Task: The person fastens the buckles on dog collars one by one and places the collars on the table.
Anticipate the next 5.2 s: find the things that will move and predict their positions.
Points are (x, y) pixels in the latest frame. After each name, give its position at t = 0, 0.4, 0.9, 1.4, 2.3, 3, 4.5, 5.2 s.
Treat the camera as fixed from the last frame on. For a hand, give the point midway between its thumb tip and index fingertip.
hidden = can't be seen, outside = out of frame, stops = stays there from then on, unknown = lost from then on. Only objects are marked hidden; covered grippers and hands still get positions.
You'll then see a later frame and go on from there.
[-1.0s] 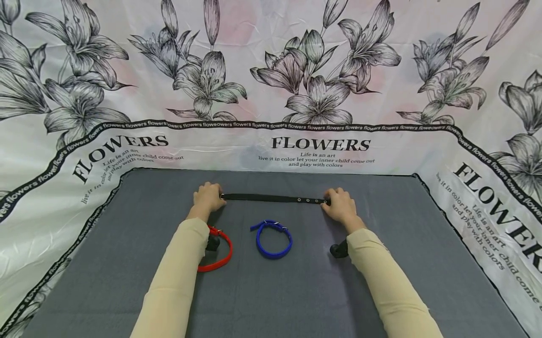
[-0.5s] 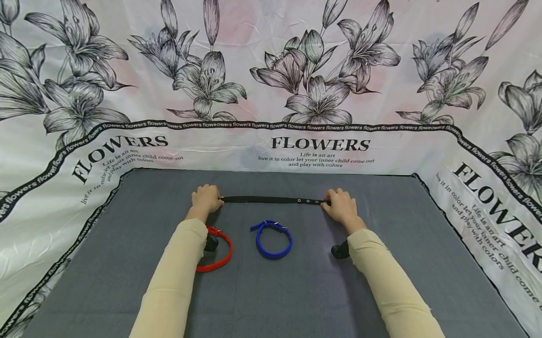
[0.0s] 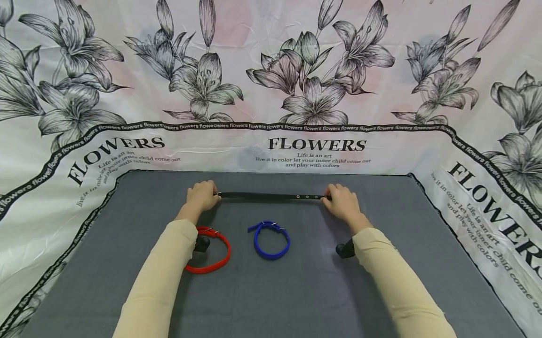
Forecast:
black dog collar: (271, 196) (272, 198) (269, 197) (268, 195) (267, 206) (265, 227) (266, 255) (266, 264)
left hand: (223, 195) (223, 194) (216, 191) (213, 187) (218, 179) (223, 174) (257, 194) (266, 200)
right hand: (328, 197) (330, 197) (333, 195) (333, 188) (325, 174) (312, 177) (280, 200) (275, 205)

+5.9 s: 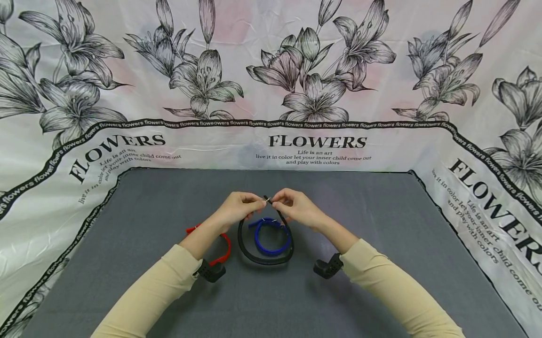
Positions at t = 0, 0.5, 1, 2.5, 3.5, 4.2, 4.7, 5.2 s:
black dog collar: (267, 262) (267, 263) (266, 262) (270, 258) (264, 255) (262, 252) (258, 253) (257, 251)
left hand: (270, 203) (271, 203) (270, 200) (269, 197) (270, 199) (272, 201) (264, 195) (257, 190)

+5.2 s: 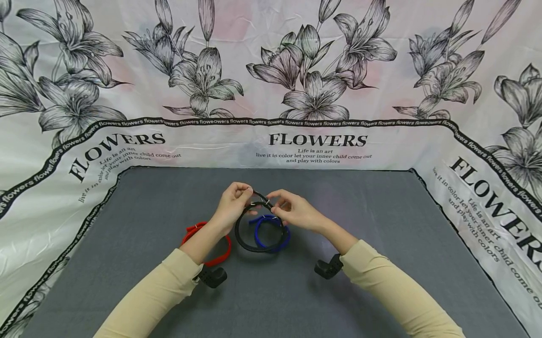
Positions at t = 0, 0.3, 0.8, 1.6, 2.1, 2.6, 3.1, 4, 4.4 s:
left hand: (257, 189) (260, 191) (270, 197) (270, 200) (270, 203) (272, 204) (274, 204) (271, 202) (270, 199)

